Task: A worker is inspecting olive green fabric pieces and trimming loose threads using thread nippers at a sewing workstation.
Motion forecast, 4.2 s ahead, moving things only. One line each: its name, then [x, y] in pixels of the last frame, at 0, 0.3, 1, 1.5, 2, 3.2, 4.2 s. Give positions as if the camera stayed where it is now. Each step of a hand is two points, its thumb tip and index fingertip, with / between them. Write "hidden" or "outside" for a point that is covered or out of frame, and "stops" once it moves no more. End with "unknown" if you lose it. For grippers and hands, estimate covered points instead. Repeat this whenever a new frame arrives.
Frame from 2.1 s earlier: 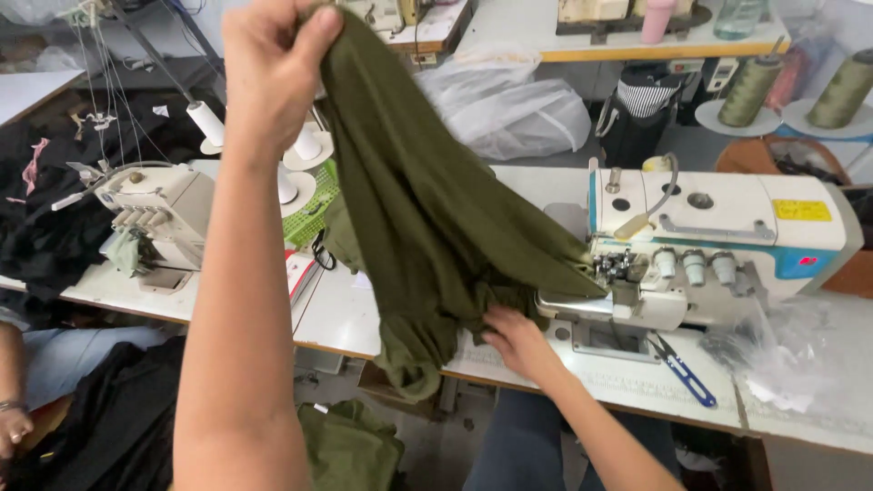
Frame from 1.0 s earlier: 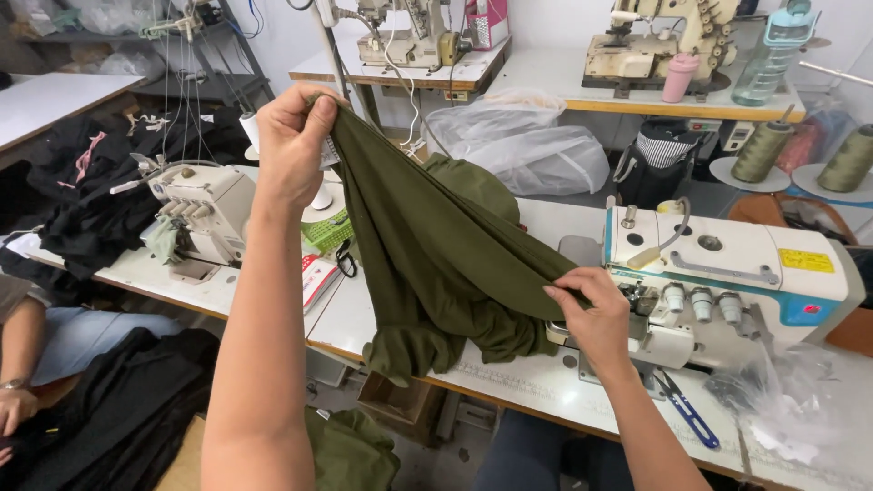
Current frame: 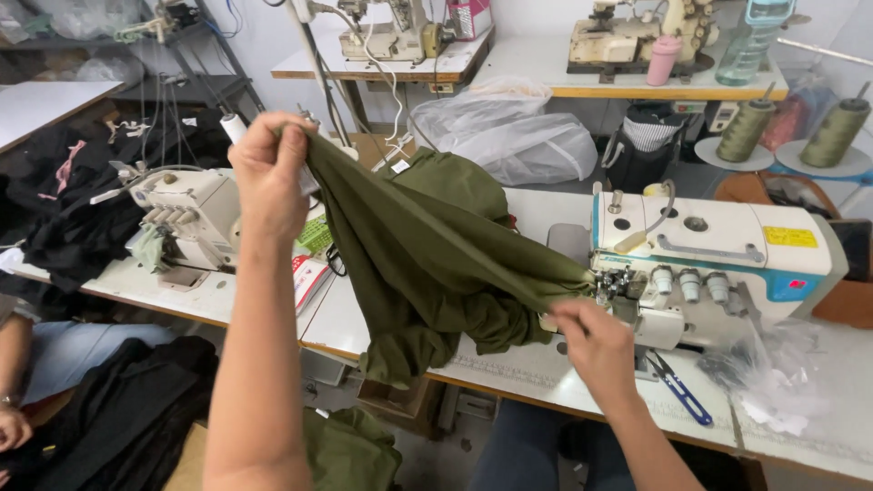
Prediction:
olive green garment: [430, 259] [519, 347] [521, 343] [538, 324] [542, 301] [530, 314] [531, 347]
left hand: [304, 123]/[314, 125] [536, 284]/[537, 286] [566, 315]/[582, 310] [573, 281]/[572, 289] [564, 227]/[563, 228] [539, 243]/[533, 247] outside
right hand: [550, 316]/[550, 312] [577, 417]/[567, 413] [583, 415]/[573, 412] [596, 377]/[586, 369] [605, 328]/[598, 326] [585, 382]/[580, 371] [598, 366]/[600, 361]

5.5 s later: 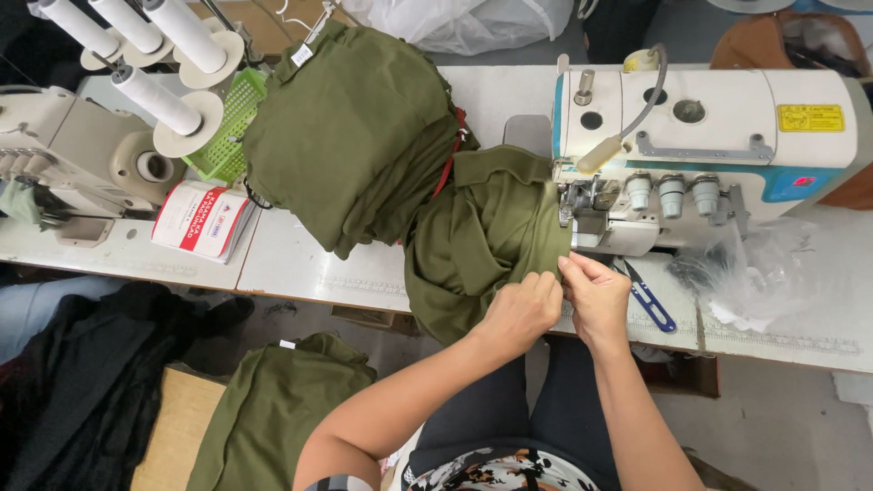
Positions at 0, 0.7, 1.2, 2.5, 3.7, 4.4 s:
olive green garment: [484, 239] [486, 238] [486, 231] [458, 235] [437, 282] [448, 275]
blue thread nippers: [645, 296] [645, 296] [645, 296] [607, 278] [652, 311] [652, 311]
left hand: [532, 298]/[543, 306] [563, 261]/[563, 257] [568, 255]/[570, 245] [535, 213]/[542, 202] [490, 331]/[485, 342] [491, 313]/[501, 322]
right hand: [563, 260]/[567, 250] [576, 260]/[561, 250] [579, 261]/[560, 246] [599, 290]/[610, 270] [510, 307]/[481, 306] [566, 301]/[565, 310]

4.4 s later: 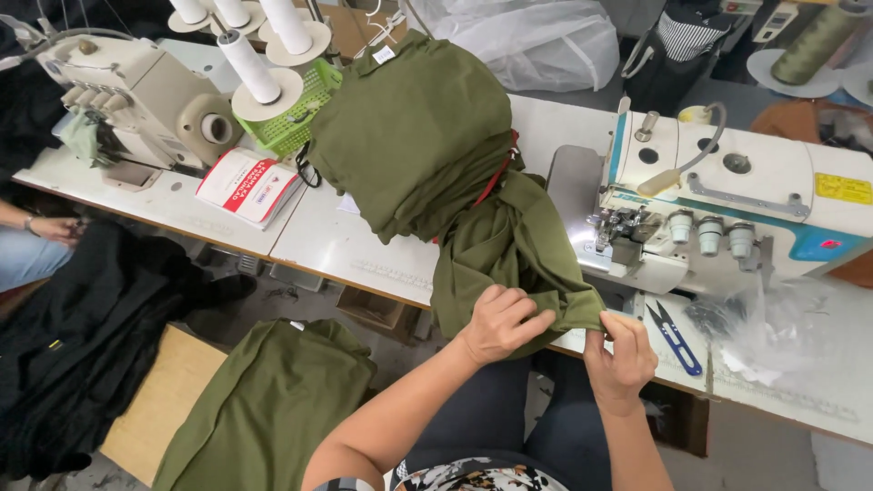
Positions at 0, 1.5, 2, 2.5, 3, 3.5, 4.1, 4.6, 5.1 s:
olive green garment: [511, 259] [470, 420] [267, 473] [221, 466] [267, 418] stops
olive green garment: [409, 125] [409, 125] [409, 125] [409, 125] [409, 125] [415, 121] [506, 292] [502, 289] [496, 288]
right hand: [604, 310]/[603, 317] [543, 352]/[543, 374] [456, 296]/[463, 290] [324, 373]/[309, 356] [554, 290]/[557, 293] [551, 294]/[550, 296] [514, 312]/[554, 283] [540, 309]/[551, 311] [564, 318]/[562, 319]

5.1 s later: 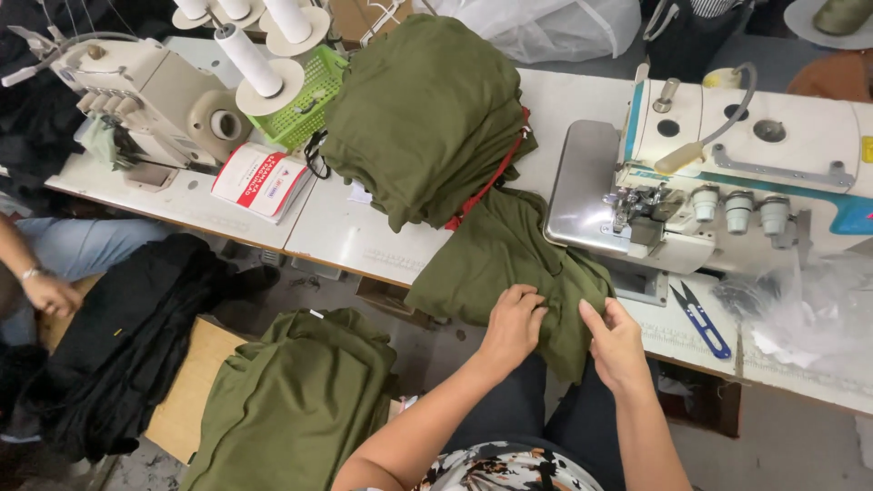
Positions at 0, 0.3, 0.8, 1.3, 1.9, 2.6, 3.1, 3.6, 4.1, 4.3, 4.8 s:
olive green garment: [511, 270] [513, 269] [499, 264] [505, 275] [513, 276] [480, 255] [479, 260] [478, 269] [478, 263] [487, 271] [454, 348]
small olive green fabric piece: hidden hidden hidden hidden hidden [514, 282] [476, 257] [641, 376] outside outside hidden
left hand: [544, 307]/[541, 299] [545, 313]/[540, 303] [518, 286]/[523, 282] [506, 276]/[504, 270] [442, 249]/[449, 242] [385, 227]/[390, 221] [386, 213]/[395, 205] [390, 215]/[383, 205] [457, 211]/[460, 203] [451, 223]/[447, 211] [417, 334]/[429, 345]
right hand: [580, 301]/[578, 301] [583, 311]/[607, 310] [524, 323]/[519, 317] [588, 299]/[589, 295] [536, 287]/[555, 271] [541, 292]/[537, 271] [471, 279]/[486, 232] [647, 396]/[643, 367] outside outside [559, 297]/[580, 273]

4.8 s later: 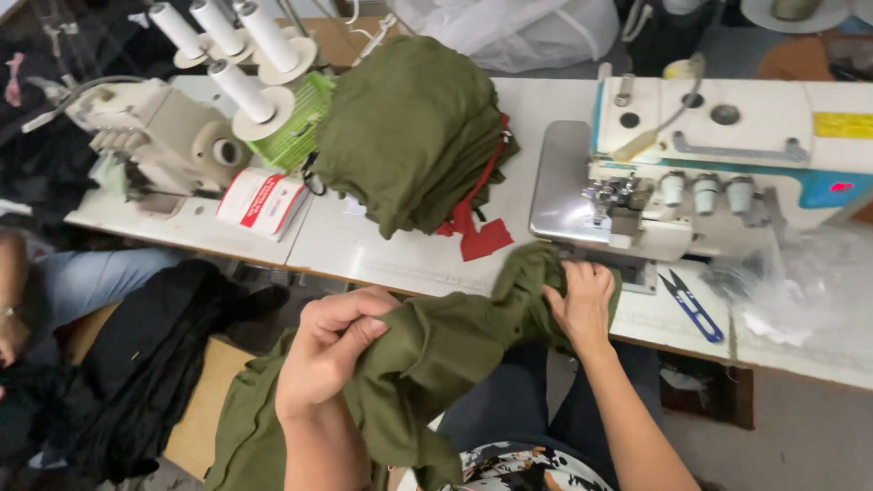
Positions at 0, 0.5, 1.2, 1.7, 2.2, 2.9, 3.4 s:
olive green garment: [450, 348] [542, 358] [550, 370] [581, 391] [557, 299] [468, 246] [454, 242]
left hand: [385, 317]/[398, 328] [378, 290]/[387, 293] [451, 341]/[482, 349] [503, 415]/[517, 342] [461, 121]/[463, 95] [462, 295]/[449, 255] [446, 279]/[456, 283]
right hand: [545, 290]/[564, 265] [714, 383]/[710, 364] [603, 392]/[631, 332] [612, 465]/[612, 417] [661, 421]/[678, 417] [491, 297]/[485, 294] [465, 283]/[469, 276]

